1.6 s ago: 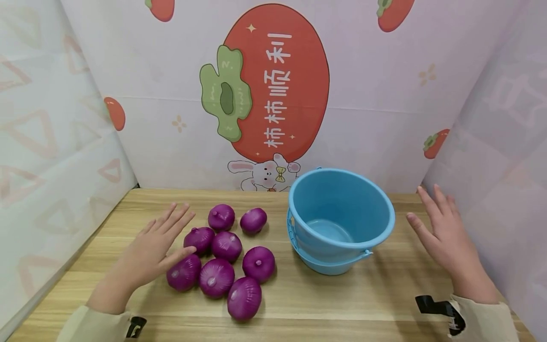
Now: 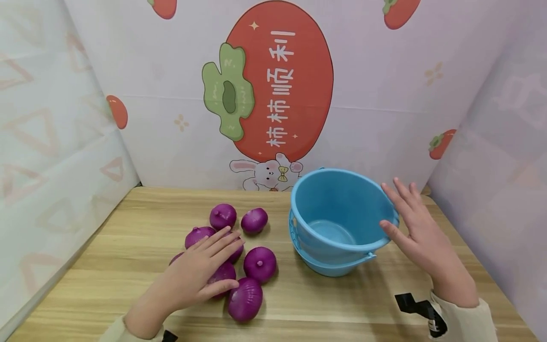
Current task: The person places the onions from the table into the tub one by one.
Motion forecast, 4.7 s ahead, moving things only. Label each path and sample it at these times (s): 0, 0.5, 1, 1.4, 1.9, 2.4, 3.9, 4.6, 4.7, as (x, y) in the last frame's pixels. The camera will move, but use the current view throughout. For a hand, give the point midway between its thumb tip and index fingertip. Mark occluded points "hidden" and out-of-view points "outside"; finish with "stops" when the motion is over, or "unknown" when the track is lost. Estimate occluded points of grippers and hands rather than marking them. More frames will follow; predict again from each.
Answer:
left hand: (240, 264) (248, 274) (253, 287) (252, 294) (253, 301) (251, 303) (251, 301) (253, 298) (253, 296)
right hand: (383, 205) (376, 210) (372, 212) (371, 213) (370, 214) (370, 214) (374, 220) stops

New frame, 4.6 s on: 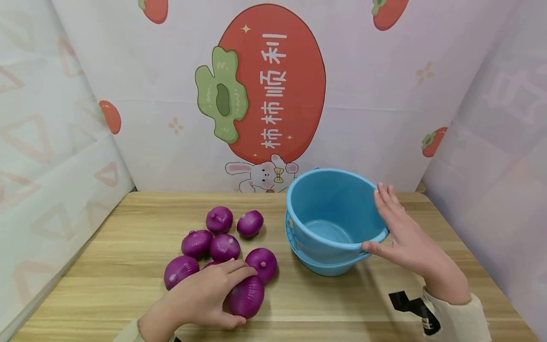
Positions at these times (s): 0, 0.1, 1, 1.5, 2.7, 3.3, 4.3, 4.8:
purple onion: (245, 295) (245, 294) (239, 279) (241, 270) (258, 249) (265, 241) (281, 235) (293, 227)
left hand: (251, 300) (250, 298) (245, 283) (246, 274) (261, 254) (268, 246) (282, 238) (293, 232)

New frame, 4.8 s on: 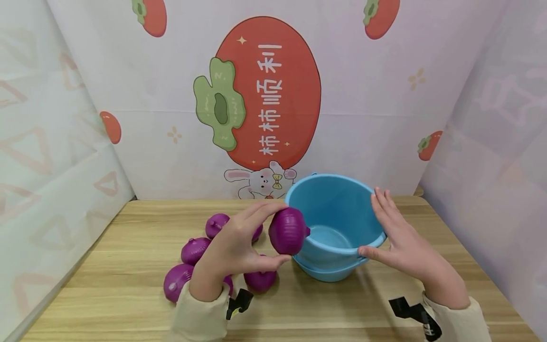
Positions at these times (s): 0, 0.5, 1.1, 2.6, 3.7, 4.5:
purple onion: (288, 231) (296, 227) (303, 220) (318, 241) stops
left hand: (290, 236) (297, 231) (305, 224) (317, 223) (299, 214) (286, 216)

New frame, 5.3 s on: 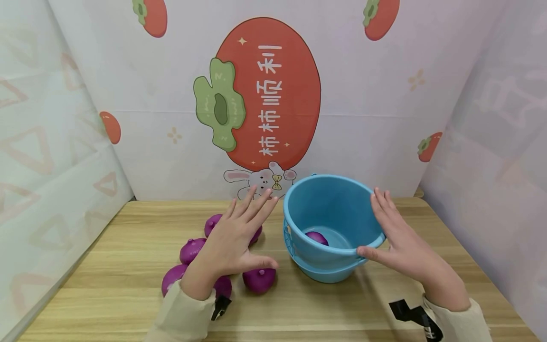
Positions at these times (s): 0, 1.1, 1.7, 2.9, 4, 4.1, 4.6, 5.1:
left hand: (278, 232) (275, 250) unknown

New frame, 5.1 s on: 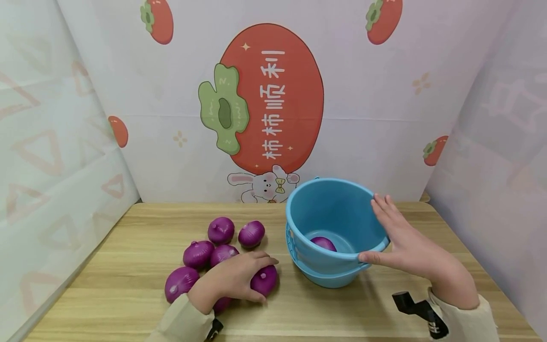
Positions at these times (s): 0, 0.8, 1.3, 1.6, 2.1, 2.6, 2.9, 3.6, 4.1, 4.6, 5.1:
purple onion: (262, 276) (260, 275) (256, 275) (256, 274) (255, 274) (253, 274) (252, 272) (246, 266) (245, 263) (242, 259) (240, 255)

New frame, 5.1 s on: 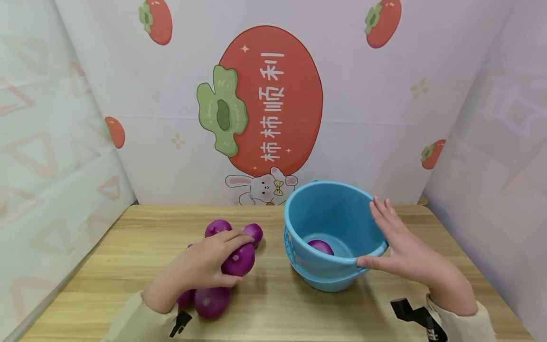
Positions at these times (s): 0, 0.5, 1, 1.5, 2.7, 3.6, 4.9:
purple onion: (238, 258) (235, 255) (232, 251) (230, 245) (239, 229) (255, 225) (277, 221)
left hand: (246, 261) (245, 256) (243, 253) (241, 247) (251, 232) (267, 227) (288, 227)

